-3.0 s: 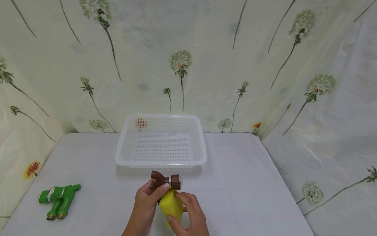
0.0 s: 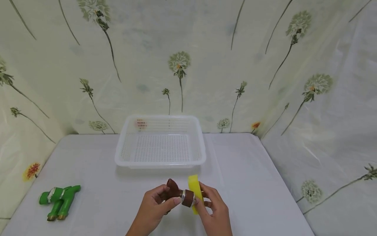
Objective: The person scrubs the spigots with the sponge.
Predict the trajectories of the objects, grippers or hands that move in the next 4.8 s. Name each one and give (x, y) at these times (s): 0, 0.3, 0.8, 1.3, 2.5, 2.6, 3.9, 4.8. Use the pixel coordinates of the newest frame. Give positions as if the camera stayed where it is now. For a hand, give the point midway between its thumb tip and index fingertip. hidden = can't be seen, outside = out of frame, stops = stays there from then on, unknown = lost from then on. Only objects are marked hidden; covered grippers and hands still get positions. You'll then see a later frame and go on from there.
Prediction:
brown spigot: (178, 193) (175, 192) (169, 186) (170, 186) (170, 188) (170, 188) (165, 184) (169, 188)
yellow sponge: (196, 193) (189, 199) (192, 200) (195, 194) (195, 192) (195, 192) (180, 199) (192, 195)
left hand: (186, 192) (185, 191) (179, 184) (180, 185) (181, 187) (181, 188) (177, 184) (181, 188)
right hand: (202, 186) (196, 190) (199, 192) (203, 188) (205, 187) (205, 186) (190, 197) (201, 190)

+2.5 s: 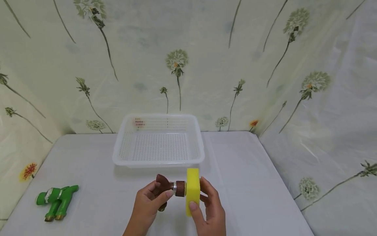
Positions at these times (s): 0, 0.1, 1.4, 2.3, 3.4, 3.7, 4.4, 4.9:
yellow sponge: (193, 191) (193, 191) (178, 198) (190, 194) (194, 190) (194, 192) (192, 193) (189, 199)
right hand: (204, 185) (203, 185) (188, 195) (199, 189) (202, 184) (203, 186) (200, 185) (195, 190)

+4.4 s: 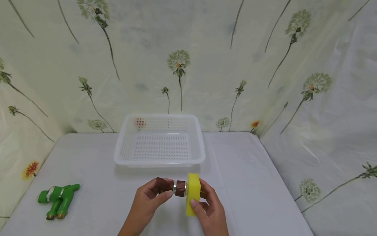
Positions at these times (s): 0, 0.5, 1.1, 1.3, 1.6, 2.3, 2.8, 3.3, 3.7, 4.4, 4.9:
yellow sponge: (193, 193) (189, 199) (193, 193) (193, 192) (192, 194) (195, 195) (197, 198) (179, 201) (195, 193) (198, 193) (174, 201)
right hand: (201, 185) (196, 190) (202, 186) (201, 185) (200, 186) (204, 186) (204, 191) (189, 200) (202, 191) (205, 187) (185, 199)

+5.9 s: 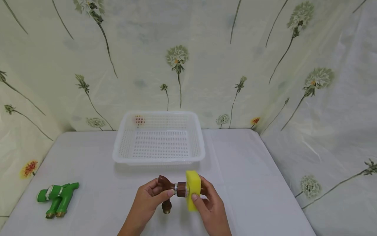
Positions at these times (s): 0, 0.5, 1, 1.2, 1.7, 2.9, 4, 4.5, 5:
brown spigot: (169, 187) (169, 186) (167, 187) (166, 186) (167, 182) (163, 180) stops
yellow sponge: (193, 190) (194, 190) (194, 190) (195, 191) (182, 205) (177, 208) (176, 206) (176, 204) (183, 202)
left hand: (180, 185) (179, 184) (178, 184) (178, 183) (178, 180) (174, 177) (175, 177) (174, 175) (172, 175)
right hand: (202, 181) (203, 184) (202, 182) (202, 183) (190, 191) (185, 204) (183, 202) (181, 202) (189, 201)

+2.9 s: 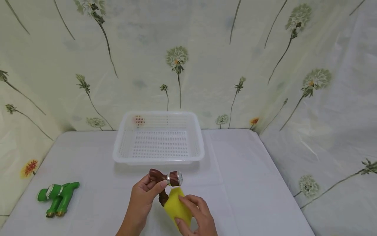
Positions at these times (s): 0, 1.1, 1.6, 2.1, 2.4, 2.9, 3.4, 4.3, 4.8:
yellow sponge: (177, 207) (176, 205) (176, 202) (182, 201) (181, 203) (185, 202) (180, 207) (165, 217) (161, 221)
right hand: (185, 203) (183, 201) (181, 201) (188, 200) (188, 201) (190, 199) (185, 202) (173, 212) (171, 221)

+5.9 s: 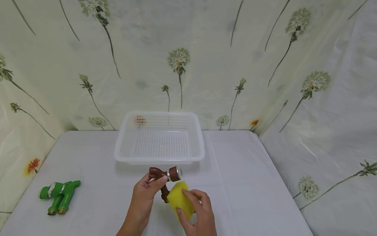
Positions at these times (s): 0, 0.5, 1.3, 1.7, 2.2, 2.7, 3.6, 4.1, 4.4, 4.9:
brown spigot: (163, 176) (163, 175) (166, 173) (169, 175) (171, 158) (177, 138) (178, 149) stops
yellow sponge: (181, 200) (181, 199) (188, 198) (182, 197) (196, 202) (203, 217) (201, 223) (203, 222) (204, 222) (205, 217)
left hand: (174, 173) (174, 172) (176, 170) (179, 173) (182, 156) (187, 137) (185, 146) (184, 148) (185, 148) (176, 142)
right hand: (186, 197) (187, 197) (192, 196) (189, 194) (202, 196) (210, 211) (208, 219) (210, 218) (211, 218) (212, 211)

